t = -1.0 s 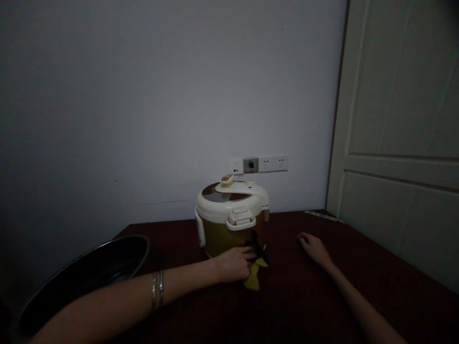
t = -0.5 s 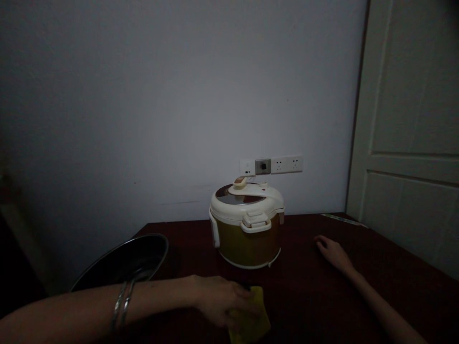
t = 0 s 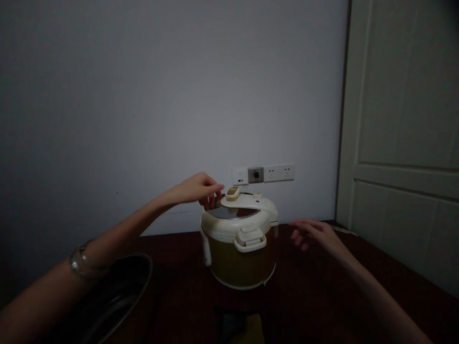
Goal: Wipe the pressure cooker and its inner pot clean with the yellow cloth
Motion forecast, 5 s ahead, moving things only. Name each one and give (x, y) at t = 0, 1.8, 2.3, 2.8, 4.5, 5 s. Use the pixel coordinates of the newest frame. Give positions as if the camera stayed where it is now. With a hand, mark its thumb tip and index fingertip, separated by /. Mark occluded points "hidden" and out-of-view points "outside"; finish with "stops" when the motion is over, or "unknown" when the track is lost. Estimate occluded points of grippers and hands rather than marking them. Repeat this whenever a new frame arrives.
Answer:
right hand: (295, 223)/(290, 227) (249, 258)/(265, 229) (274, 244)/(269, 225) (279, 237)/(264, 220) (282, 244)/(271, 227) (291, 206)/(284, 215)

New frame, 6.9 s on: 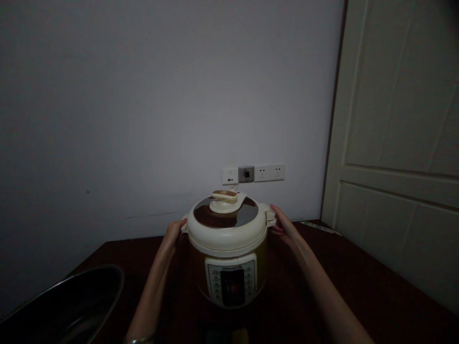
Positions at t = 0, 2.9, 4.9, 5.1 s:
white and gold pressure cooker: (228, 250) (228, 253) (227, 293) (227, 293)
right hand: (269, 205)/(270, 218) (316, 176)/(306, 179) outside/(238, 309) outside/(157, 303)

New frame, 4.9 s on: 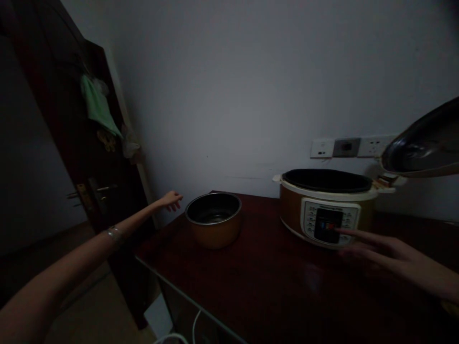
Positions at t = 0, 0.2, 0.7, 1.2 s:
inner pot with dark lining: (214, 220) (214, 220) (214, 219) (233, 231)
left hand: (183, 197)/(182, 201) (195, 200)/(191, 207) (196, 202)/(193, 207) (208, 203)/(204, 208)
right hand: (349, 245)/(333, 229) (264, 216)/(265, 209) (235, 209)/(235, 209) (269, 223)/(271, 224)

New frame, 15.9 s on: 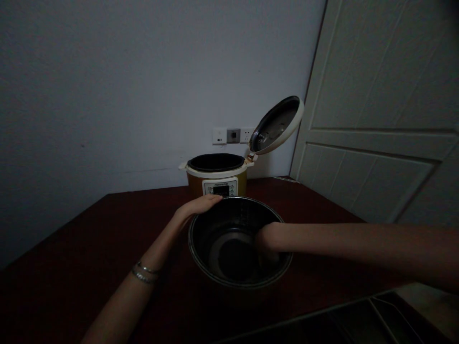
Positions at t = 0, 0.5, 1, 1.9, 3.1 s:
yellow and dark cloth: hidden hidden (249, 217) hidden (231, 218)

